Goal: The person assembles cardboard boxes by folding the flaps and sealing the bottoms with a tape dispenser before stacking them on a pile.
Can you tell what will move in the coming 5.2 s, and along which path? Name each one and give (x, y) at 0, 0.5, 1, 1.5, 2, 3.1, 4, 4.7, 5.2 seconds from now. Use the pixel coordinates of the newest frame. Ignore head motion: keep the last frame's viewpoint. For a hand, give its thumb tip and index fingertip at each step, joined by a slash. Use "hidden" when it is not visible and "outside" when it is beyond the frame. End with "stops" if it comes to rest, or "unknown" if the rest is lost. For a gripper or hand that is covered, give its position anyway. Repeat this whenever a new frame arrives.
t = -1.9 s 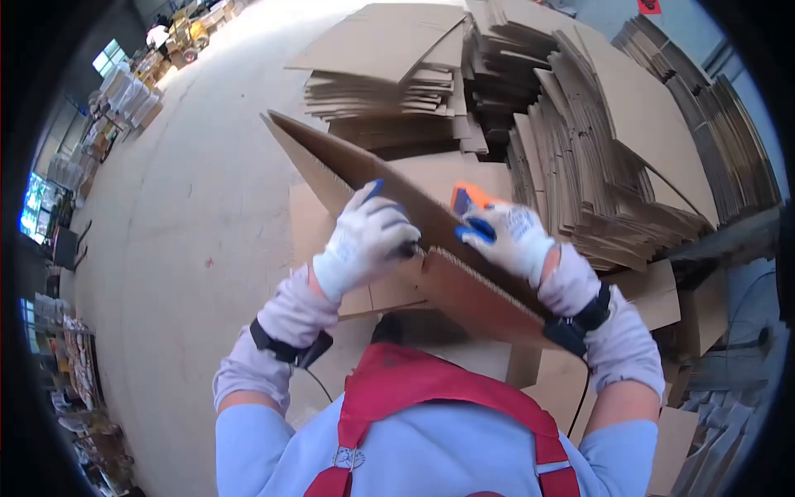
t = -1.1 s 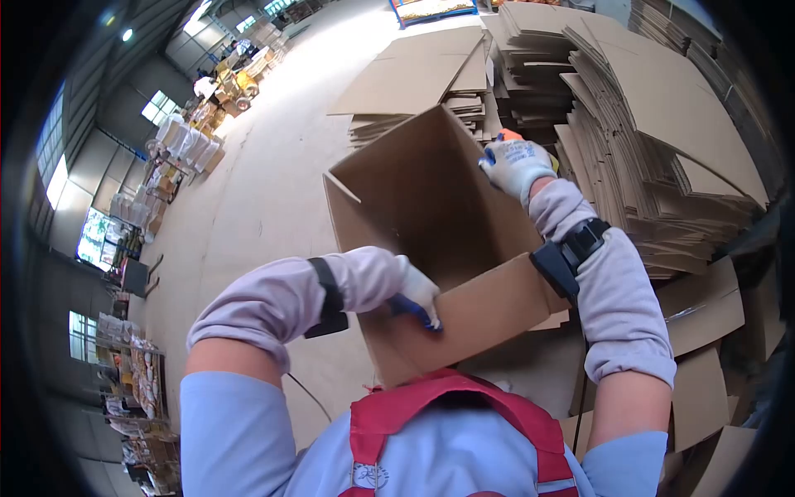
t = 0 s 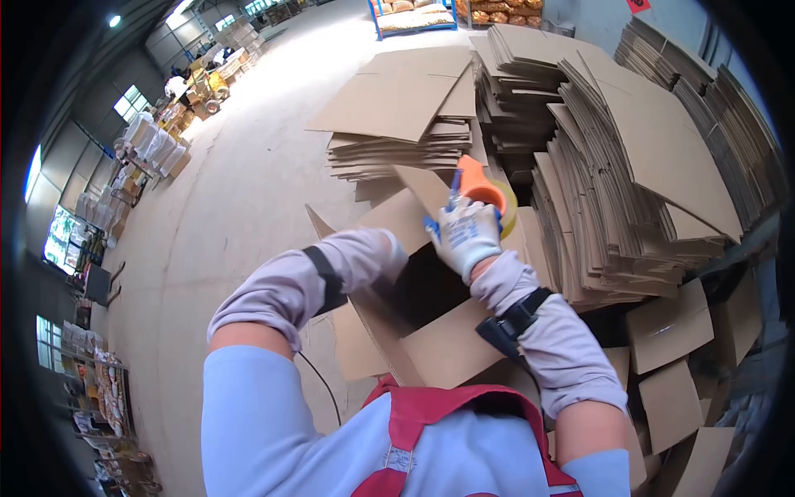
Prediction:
orange and blue tape dispenser: (479, 191) (465, 214) (429, 195) (416, 238) (403, 221) (530, 428) (494, 392) (605, 472) outside
brown cardboard box: (416, 280) (433, 290) (445, 286) (424, 271) (424, 271) (457, 300) (463, 296) (610, 439) hidden
left hand: (389, 284)/(388, 272) (423, 189)/(407, 168) (417, 201)/(402, 180) (393, 197)/(391, 229) (385, 188)/(385, 186) (423, 192)/(405, 184) (358, 197)/(345, 186) (641, 426)/(671, 399) (606, 480)/(630, 470)
right hand: (433, 223)/(453, 221) (446, 251)/(442, 243) (453, 242)/(444, 219) (435, 277)/(428, 266) (422, 252)/(415, 240) (546, 461)/(539, 453) (496, 391)/(491, 386) (519, 486)/(519, 481) outside

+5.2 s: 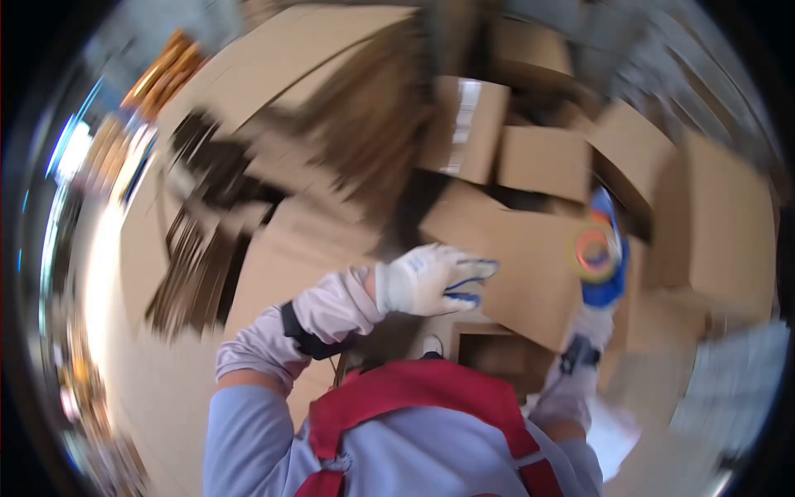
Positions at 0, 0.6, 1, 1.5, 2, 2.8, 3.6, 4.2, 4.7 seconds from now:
orange and blue tape dispenser: (599, 242) (373, 320) (359, 338) (315, 325) (250, 301) (227, 193) (210, 228) (209, 224) (226, 265)
brown cardboard box: (298, 261) (282, 335) (271, 341) (250, 327) (211, 334) (204, 309) (209, 308) (210, 302) (213, 322)
left hand: (465, 311)/(485, 273) (298, 416)/(296, 435) (317, 420)/(329, 420) (330, 377)/(352, 377) (210, 318)/(199, 284) (251, 433)/(250, 411) (278, 330)/(272, 319) (181, 241)/(174, 244) (159, 310)/(152, 302)
right hand: (613, 255)/(604, 239) (376, 304)/(375, 304) (351, 330)/(351, 331) (293, 311)/(298, 301) (268, 345)/(264, 317) (231, 220)/(241, 210) (216, 256)/(219, 244) (214, 249)/(220, 238) (234, 302)/(228, 293)

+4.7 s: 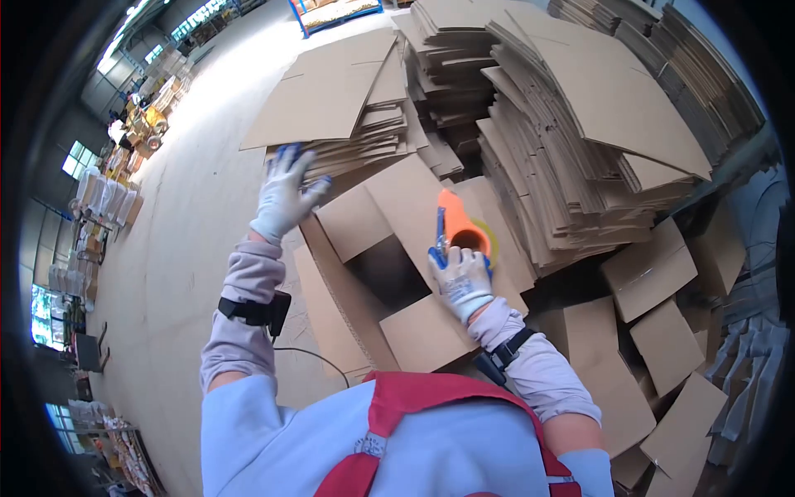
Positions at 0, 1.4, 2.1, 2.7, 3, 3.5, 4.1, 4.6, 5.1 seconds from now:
orange and blue tape dispenser: (460, 229) (397, 210) (390, 239) (375, 221) (376, 224) (492, 403) (484, 400) (477, 369) (545, 414)
brown cardboard box: (397, 267) (394, 273) (384, 255) (393, 256) (396, 255) (429, 293) (443, 308) (427, 283) (553, 353)
left hand: (336, 191)/(329, 171) (376, 187)/(373, 168) (369, 210)/(374, 225) (365, 195)/(363, 194) (349, 191)/(341, 187) (403, 180)/(387, 173) (484, 369)/(510, 342) (329, 201)/(327, 195) (567, 331)/(585, 298)
right hand: (436, 268)/(436, 254) (416, 260)/(413, 235) (408, 284)/(399, 268) (388, 247)/(384, 234) (389, 249)/(384, 234) (511, 443)/(505, 427) (491, 388)/(484, 380) (474, 366)/(474, 364) (500, 430)/(497, 428)

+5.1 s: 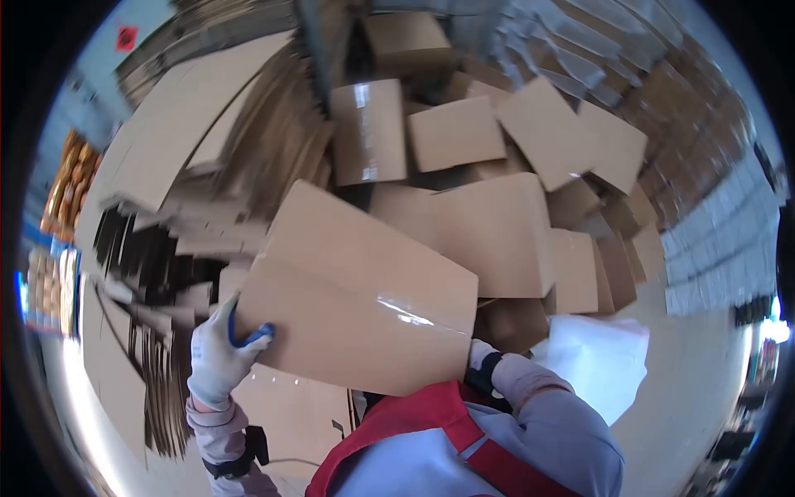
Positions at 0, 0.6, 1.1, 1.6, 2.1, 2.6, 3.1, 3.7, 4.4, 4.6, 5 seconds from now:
orange and blue tape dispenser: (427, 324) (517, 250) (381, 350) (367, 364) (331, 372) (274, 383) (216, 343) (163, 294) (206, 306) (202, 301) (204, 299)
brown cardboard box: (360, 298) (604, 140) hidden hidden hidden hidden hidden hidden hidden hidden hidden
brown cardboard box: (298, 416) (298, 416) (282, 390) (284, 395) (253, 411) (211, 464) (191, 469) (181, 439) (214, 419) (216, 415) (225, 405)
left hand: (265, 336)/(245, 300) (436, 315)/(428, 285) (326, 466)/(325, 483) (369, 447)/(379, 449) (353, 435)/(361, 413) (263, 421)/(243, 394) (282, 443)/(265, 425) (259, 478)/(229, 471) (334, 429)/(324, 419) (333, 434)/(327, 429) (301, 429)/(298, 428)
right hand: (457, 349)/(456, 349) (538, 244)/(523, 236) (377, 333)/(375, 335) (359, 354)/(359, 354) (298, 381)/(298, 370) (289, 406)/(285, 390) (194, 435)/(203, 407) (185, 317)/(180, 301) (230, 333)/(225, 319) stops

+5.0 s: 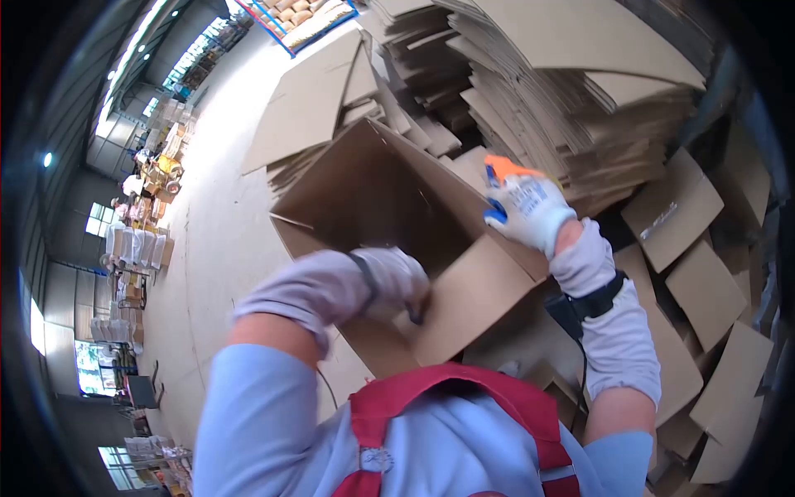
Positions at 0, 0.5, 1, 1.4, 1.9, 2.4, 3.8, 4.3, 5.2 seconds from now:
orange and blue tape dispenser: (507, 173) (501, 167) (458, 216) (439, 217) (367, 220) (370, 223) (516, 390) (501, 371) (520, 395)
brown cardboard box: (410, 248) (393, 240) (381, 252) (389, 245) (378, 241) (378, 241) (431, 267) (425, 270) (530, 280)
left hand: (418, 323)/(414, 317) (345, 207)/(332, 198) (326, 209)/(318, 184) (381, 168)/(362, 148) (350, 166)/(353, 157) (343, 197)/(350, 218) (386, 167)/(369, 157) (488, 333)/(502, 295) (458, 221)/(468, 183)
right hand: (489, 218)/(496, 205) (485, 213)/(493, 201) (447, 267)/(438, 250) (443, 267)/(425, 250) (386, 255)/(379, 242) (390, 260)/(383, 252) (534, 420)/(530, 404) (507, 362)/(499, 354) (526, 392)/(523, 391)

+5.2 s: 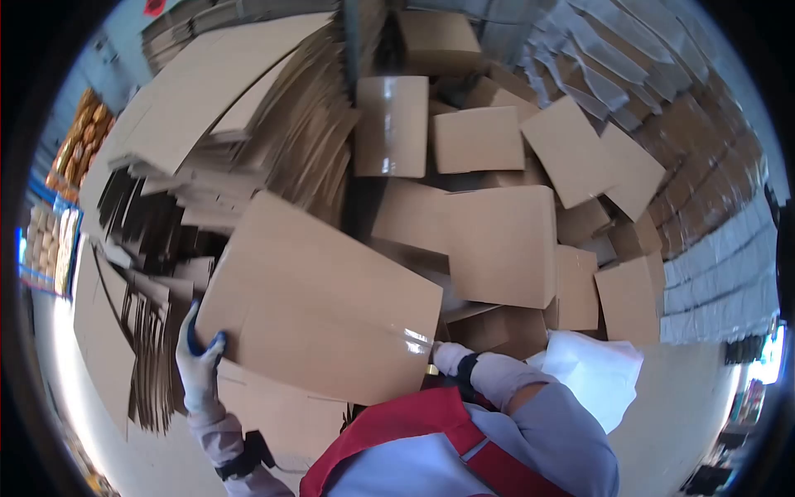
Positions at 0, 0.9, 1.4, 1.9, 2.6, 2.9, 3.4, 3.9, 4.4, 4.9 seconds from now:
orange and blue tape dispenser: (431, 364) (442, 325) (355, 351) (388, 345) (305, 363) (242, 373) (208, 350) (227, 377) (171, 271) (167, 294)
brown cardboard box: (286, 416) (286, 416) (251, 398) (253, 407) (254, 487) outside (171, 484) outside (161, 496) (152, 461)
left hand: (221, 340)/(201, 309) (303, 392)/(294, 391) (340, 433)/(332, 455) (341, 447)/(350, 449) (393, 450)/(391, 444) (255, 457)/(218, 453) (218, 415)/(193, 395) (246, 441)/(227, 429) (331, 468)/(312, 457) (277, 407)/(276, 408)
right hand: (431, 359)/(430, 360) (453, 302)/(438, 301) (351, 338)/(347, 335) (369, 339)/(375, 345) (284, 387)/(283, 372) (274, 403)/(265, 377) (244, 399)/(236, 376) (254, 410)/(249, 387) (185, 310)/(185, 293) (169, 338)/(174, 326)

